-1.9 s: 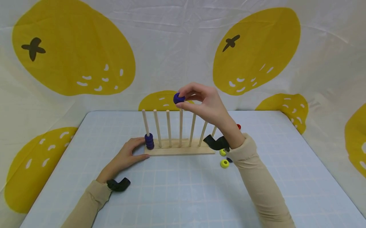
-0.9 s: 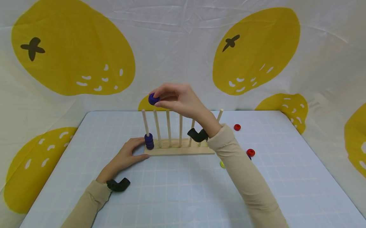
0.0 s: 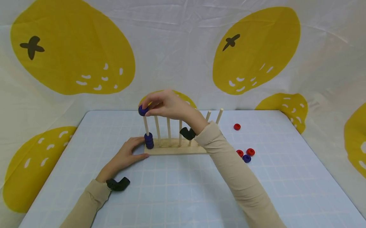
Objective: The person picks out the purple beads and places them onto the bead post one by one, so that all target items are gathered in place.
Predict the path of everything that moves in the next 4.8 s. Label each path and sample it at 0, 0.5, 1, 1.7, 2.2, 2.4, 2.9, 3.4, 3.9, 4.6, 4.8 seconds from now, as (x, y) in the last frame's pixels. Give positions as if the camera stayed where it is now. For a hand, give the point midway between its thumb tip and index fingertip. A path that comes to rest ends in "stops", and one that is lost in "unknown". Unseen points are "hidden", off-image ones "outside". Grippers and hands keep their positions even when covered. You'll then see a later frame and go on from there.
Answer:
purple bead: (143, 110) (144, 111) (145, 116) (148, 132) stops
right hand: (143, 113) (142, 110) (141, 115) (144, 116) (144, 115) (144, 114) (148, 109) (158, 111) (174, 120) (212, 125) (221, 125)

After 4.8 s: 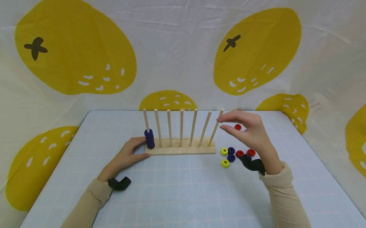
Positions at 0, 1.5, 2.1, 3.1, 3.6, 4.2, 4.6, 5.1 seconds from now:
purple bead: (231, 151) (231, 151) (230, 150) (231, 148) (231, 146) (232, 143) (231, 139) (229, 135)
right hand: (221, 125) (231, 151) (230, 152) (230, 150) (230, 147) (231, 145) (229, 141) (228, 136)

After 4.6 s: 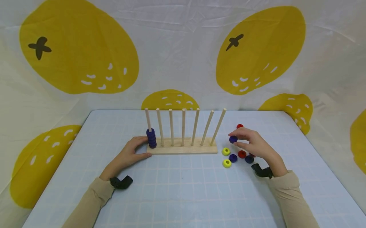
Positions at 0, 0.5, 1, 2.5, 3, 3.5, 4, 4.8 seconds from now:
purple bead: (233, 139) (232, 135) (231, 132) (223, 119) (217, 113) (207, 105) (196, 99) (173, 87)
right hand: (232, 141) (230, 136) (230, 134) (222, 121) (216, 112) (206, 105) (193, 99) (170, 87)

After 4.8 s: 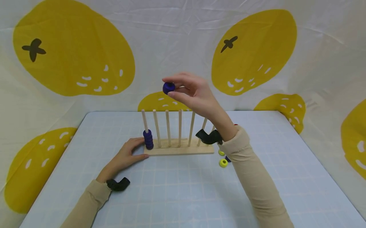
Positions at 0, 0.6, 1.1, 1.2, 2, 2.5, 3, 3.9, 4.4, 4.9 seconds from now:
purple bead: (169, 88) (152, 99) (144, 107) (144, 109) (143, 111) (144, 117) (147, 129) stops
right hand: (166, 88) (148, 99) (140, 108) (140, 109) (139, 113) (139, 114) (139, 111) (156, 108) (176, 115) (202, 123)

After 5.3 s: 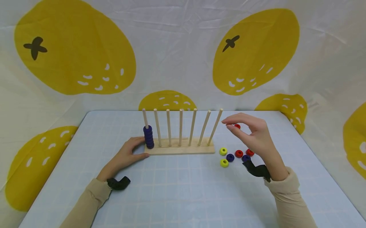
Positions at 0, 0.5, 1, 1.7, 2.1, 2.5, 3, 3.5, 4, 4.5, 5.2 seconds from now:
purple bead: (246, 158) (246, 158) (246, 158) (245, 158) (246, 158) (245, 158) (246, 155) (245, 151) (243, 146) (242, 140) (239, 134)
right hand: (227, 127) (243, 133) (245, 143) (246, 158) (246, 160) (245, 159) (245, 156) (244, 152) (243, 147) (241, 142) (238, 136)

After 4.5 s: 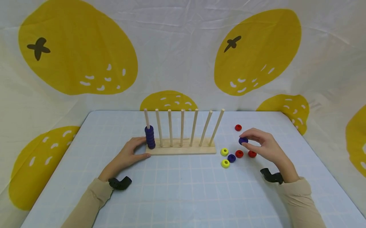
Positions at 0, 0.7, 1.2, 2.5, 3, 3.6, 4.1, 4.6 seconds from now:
purple bead: (243, 141) (240, 135) (236, 135) (221, 123) (212, 119) (199, 113) (186, 108) (174, 103)
right hand: (243, 142) (239, 137) (236, 136) (221, 125) (212, 120) (197, 114) (185, 109) (171, 104)

